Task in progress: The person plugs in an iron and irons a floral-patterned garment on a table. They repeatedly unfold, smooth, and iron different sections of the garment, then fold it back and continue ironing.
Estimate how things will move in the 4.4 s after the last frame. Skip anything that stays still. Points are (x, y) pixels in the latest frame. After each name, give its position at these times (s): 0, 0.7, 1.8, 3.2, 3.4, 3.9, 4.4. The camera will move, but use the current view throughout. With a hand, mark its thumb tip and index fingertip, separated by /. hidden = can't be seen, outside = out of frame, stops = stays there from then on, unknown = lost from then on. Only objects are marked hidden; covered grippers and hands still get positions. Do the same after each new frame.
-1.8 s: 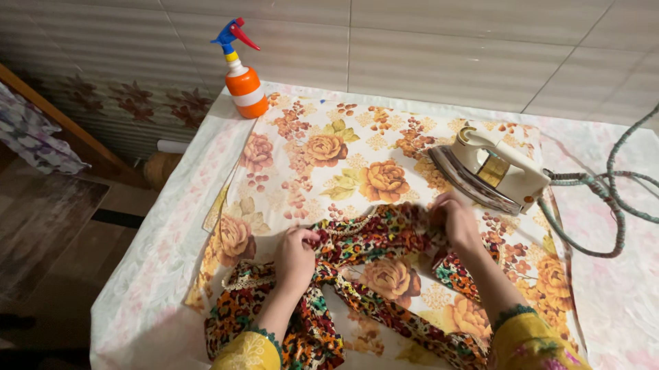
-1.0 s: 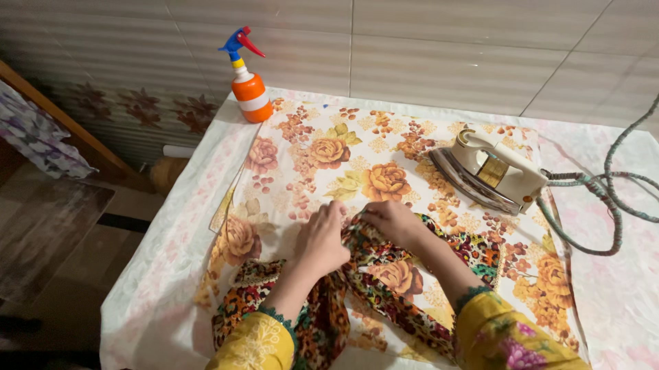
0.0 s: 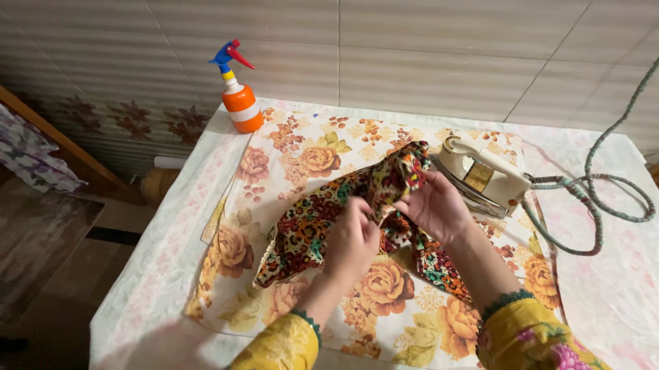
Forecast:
multicolored patterned garment: (355, 200) (345, 199) (337, 199) (358, 223) (362, 233) (363, 243) (363, 248)
left hand: (371, 222)/(371, 213) (353, 195)/(285, 184) (287, 183)/(284, 171) (311, 247)/(289, 254) (324, 222)/(309, 222) (307, 253)/(302, 258) (312, 252)/(308, 244)
right hand: (421, 169)/(399, 168) (452, 156)/(432, 162) (452, 197)/(452, 189) (407, 264)/(420, 263) (409, 229)/(417, 225) (433, 266)/(429, 266) (441, 268)/(435, 255)

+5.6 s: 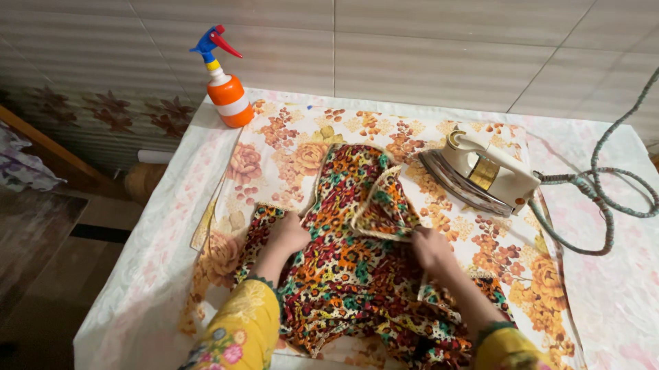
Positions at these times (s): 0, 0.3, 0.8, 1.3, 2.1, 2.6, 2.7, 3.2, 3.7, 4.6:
multicolored patterned garment: (360, 265) (358, 271) (360, 273) (369, 264) (364, 246) (361, 248) (360, 248) (360, 248) (363, 252) (367, 263)
cream corded clothes iron: (479, 175) (479, 175) (479, 175) (479, 175) (478, 173) (481, 171) (488, 170) (515, 170) stops
left hand: (301, 234)/(293, 220) (300, 248)/(283, 221) (338, 205)/(306, 192) (310, 179)/(301, 179) (329, 200)/(314, 174) (367, 230)/(358, 203) (364, 232)/(356, 204) (349, 233)/(336, 213) (307, 214)/(288, 199) (310, 237)/(285, 217)
right hand: (418, 235)/(411, 243) (427, 257)/(431, 240) (393, 269)/(380, 242) (457, 206)/(456, 203) (476, 172)/(484, 146) (488, 154)/(486, 138) (499, 151)/(497, 137) (475, 177)/(491, 153) (443, 237)/(428, 216) (444, 255)/(437, 250)

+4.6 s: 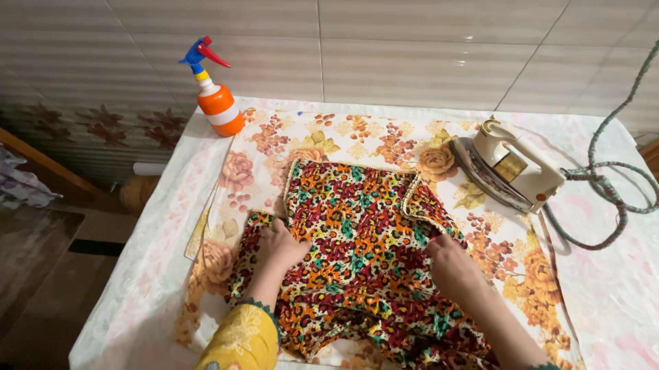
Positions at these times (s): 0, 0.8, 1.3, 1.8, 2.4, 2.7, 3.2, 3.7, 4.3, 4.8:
multicolored patterned garment: (360, 267) (363, 261) (364, 258) (368, 256) (363, 254) (364, 256) (362, 256) (365, 254) (364, 258) (365, 253)
cream corded clothes iron: (507, 169) (507, 169) (507, 169) (507, 169) (507, 169) (494, 176) (496, 178) (476, 194) (407, 182) (404, 233)
left hand: (303, 243)/(277, 225) (299, 185)/(286, 174) (300, 198)/(293, 176) (369, 236)/(359, 209) (373, 220)/(356, 199) (379, 221)/(362, 200) (378, 230)/(368, 214) (377, 232)/(368, 215) (360, 237)/(348, 223) (323, 218)/(321, 220)
right hand: (437, 256)/(430, 252) (389, 245)/(406, 201) (388, 230)/(417, 189) (401, 250)/(415, 214) (494, 165)/(509, 128) (503, 164)/(510, 153) (509, 166)/(524, 158) (482, 188)/(485, 177) (406, 170)/(411, 164) (413, 222)/(409, 219)

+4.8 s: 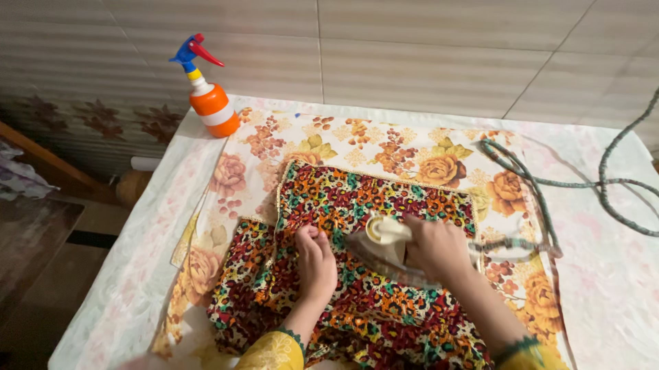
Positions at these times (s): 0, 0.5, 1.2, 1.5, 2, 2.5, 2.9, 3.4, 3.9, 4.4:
cream corded clothes iron: (404, 252) (434, 232) (436, 269) (436, 288) (459, 231) (461, 230) (433, 267) (400, 255) (386, 214) (384, 243)
left hand: (320, 231)/(318, 232) (337, 244)/(326, 238) (340, 244)/(329, 241) (343, 244)/(331, 241) (355, 250)/(345, 246) (356, 255)/(349, 249) (339, 258)/(336, 251) (318, 258)/(317, 257) (308, 262)/(301, 254) (300, 262)/(277, 247)
right hand: (414, 238)/(411, 234) (447, 218)/(448, 218) (448, 254)/(443, 244) (454, 272)/(455, 262) (480, 206)/(480, 212) (477, 201)/(478, 205) (448, 249)/(447, 245) (412, 230)/(412, 233) (397, 188)/(404, 189) (398, 223)/(405, 217)

